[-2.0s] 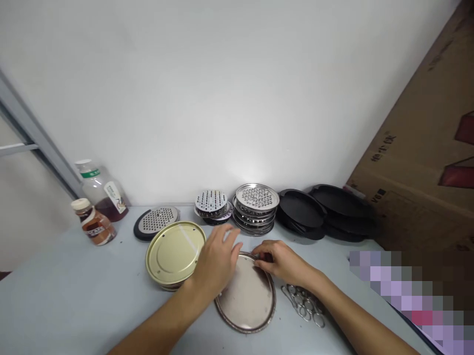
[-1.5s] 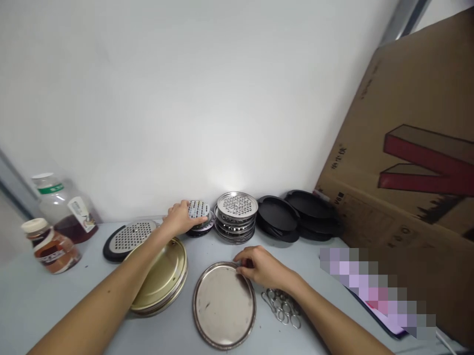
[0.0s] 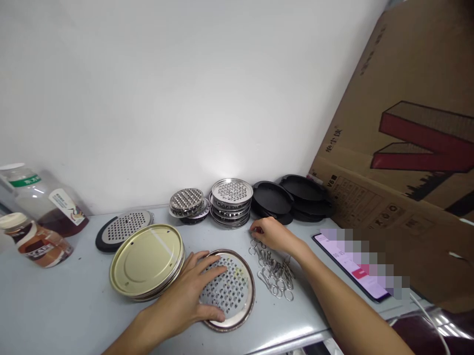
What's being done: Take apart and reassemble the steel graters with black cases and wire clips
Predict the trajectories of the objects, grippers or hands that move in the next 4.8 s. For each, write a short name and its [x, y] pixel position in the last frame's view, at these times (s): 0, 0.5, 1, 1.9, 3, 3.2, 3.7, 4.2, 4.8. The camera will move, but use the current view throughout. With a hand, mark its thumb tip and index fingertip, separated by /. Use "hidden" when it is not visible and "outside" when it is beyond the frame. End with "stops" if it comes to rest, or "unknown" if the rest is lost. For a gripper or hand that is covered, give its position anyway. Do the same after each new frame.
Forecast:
round steel base tray: [226, 290] [226, 290] [226, 290] [226, 290] [223, 293] [221, 303] hidden hidden hidden
small perforated steel disc: [224, 287] [225, 287] [224, 290] [226, 288] [216, 297] [216, 297] hidden hidden hidden
perforated steel grater lid: [231, 190] [231, 190] [231, 190] [231, 190] [243, 224] [240, 263] [227, 285] [228, 285] [224, 284]
left hand: [222, 323]/[228, 269] [223, 329]/[229, 272] [226, 332]/[229, 274] [226, 326]/[229, 270] [218, 331]/[210, 255] [212, 340]/[196, 258] [213, 332]/[204, 262] [209, 321]/[205, 267] [206, 319]/[205, 265]
right hand: [255, 234]/[250, 234] [251, 220]/[247, 223] [253, 213]/[249, 210] [246, 199]/[241, 200] [268, 215]/[267, 209] [253, 235]/[249, 233] [235, 250]/[232, 245] [242, 263]/[233, 253] [252, 307]/[230, 260]

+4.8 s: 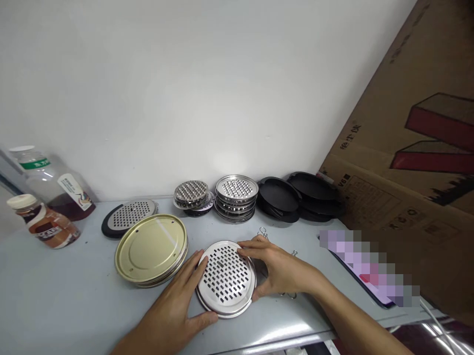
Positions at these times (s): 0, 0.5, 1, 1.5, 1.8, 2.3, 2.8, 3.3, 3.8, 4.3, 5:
steel wire clip: hidden hidden [267, 234] [263, 231] [261, 229] [230, 220] [229, 236] [227, 242] [229, 247] [227, 246] [225, 244]
left hand: [207, 309]/[207, 257] [207, 307]/[212, 262] [230, 272]/[235, 254] [257, 249]/[257, 244] [258, 245]/[258, 243] [228, 235]/[227, 223] [224, 237]/[225, 234] [230, 248]/[226, 236] [226, 242]/[232, 235] [229, 244]/[232, 239] [225, 241]/[230, 238]
right hand: [254, 302]/[233, 254] [273, 230]/[271, 229] [273, 245]/[267, 235] [270, 231]/[263, 229] [265, 224]/[260, 225] [235, 218]/[237, 220] [235, 237]/[236, 235] [232, 242]/[233, 241] [232, 243]/[232, 242] [231, 243]/[229, 243] [228, 245]/[225, 250]

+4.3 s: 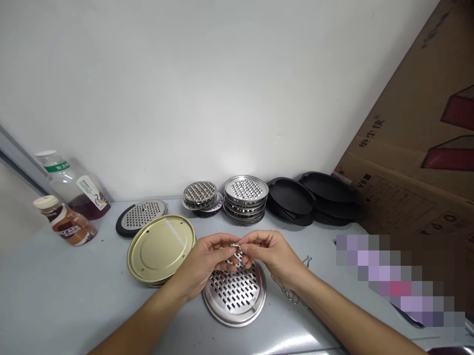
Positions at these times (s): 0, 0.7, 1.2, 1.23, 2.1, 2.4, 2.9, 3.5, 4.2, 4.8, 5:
black round plastic case: [290, 196] [290, 196] [290, 196] [290, 196] [290, 195] [290, 194] [287, 195] [301, 199] [268, 227] [263, 261] [251, 273]
left hand: [239, 248]/[242, 242] [235, 244]/[240, 241] [234, 243]/[239, 243] [234, 243]/[239, 243] [263, 290]/[261, 253] [238, 316]/[243, 260] [228, 326]/[240, 258] [235, 333]/[233, 260] unknown
right hand: [241, 247]/[239, 246] [237, 249]/[234, 253] [242, 260]/[243, 258] [247, 259]/[246, 257] [304, 198]/[306, 204] [306, 194]/[312, 194] [306, 195]/[308, 195] [326, 188]/[327, 186] [281, 215]/[269, 198] [281, 249]/[282, 236] [274, 272]/[270, 256]

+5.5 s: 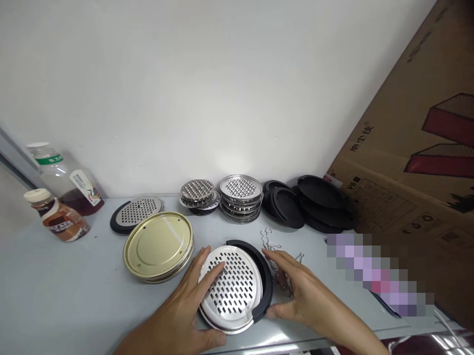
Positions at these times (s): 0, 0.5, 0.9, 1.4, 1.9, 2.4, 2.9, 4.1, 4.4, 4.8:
perforated steel grater lid: [230, 286] [233, 284] [231, 283] [234, 231] hidden hidden hidden hidden hidden hidden
black round plastic case: [247, 278] [242, 282] [241, 281] [236, 254] [233, 279] [235, 286] [232, 289] stops
steel wire clip: hidden hidden hidden hidden hidden [266, 240] [265, 245] [233, 237] [234, 251] [236, 252]
left hand: [216, 337]/[219, 265] [224, 329]/[223, 261] [226, 341]/[217, 254] [215, 260]/[211, 244] [215, 246]/[219, 243] [219, 264]/[218, 244] [285, 288]/[281, 278] [229, 245]/[228, 233] [230, 254]/[238, 248] [231, 254]/[237, 255]
right hand: [269, 312]/[262, 252] [262, 322]/[249, 253] [246, 336]/[237, 271] [262, 241]/[254, 233] [260, 235]/[265, 246] [273, 249]/[263, 240] [269, 248]/[265, 245] [241, 239]/[239, 236] [240, 250]/[234, 248] [237, 254]/[238, 267]

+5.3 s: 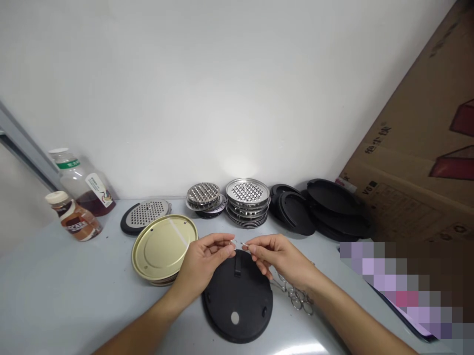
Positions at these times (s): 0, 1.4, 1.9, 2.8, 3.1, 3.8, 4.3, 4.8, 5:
steel wire clip: [239, 245] [235, 255] [238, 257] [238, 256] [233, 254] [235, 256] [236, 256] [235, 254] [237, 248]
left hand: [234, 247]/[235, 237] [244, 263]/[246, 250] [238, 256]/[244, 250] [236, 254]/[238, 251] [237, 251]/[234, 248] [237, 253]/[239, 249] [237, 253]/[241, 249] [229, 249]/[236, 247] [231, 246]/[239, 242]
right hand: [248, 247]/[247, 259] [240, 256]/[235, 264] [242, 256]/[241, 256] [243, 260]/[239, 259] [245, 260]/[235, 251] [236, 261]/[237, 261] [241, 263]/[236, 264] [242, 262]/[239, 267] [242, 255]/[239, 255]

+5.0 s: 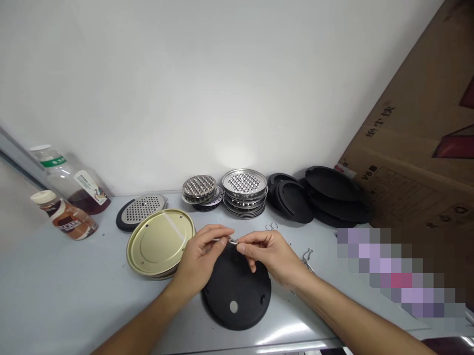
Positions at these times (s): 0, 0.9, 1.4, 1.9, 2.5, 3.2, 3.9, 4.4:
left hand: [226, 238]/[235, 234] [231, 240]/[238, 238] [227, 242]/[231, 241] [226, 243]/[234, 241] [223, 244]/[231, 242] [222, 246]/[233, 245] [228, 246]/[240, 245] [248, 294]/[245, 245]
right hand: [238, 247]/[235, 247] [245, 239]/[239, 241] [242, 242]/[234, 242] [241, 241]/[233, 241] [244, 245]/[229, 241] [243, 246]/[228, 245] [245, 246]/[233, 248] [250, 235]/[241, 232]

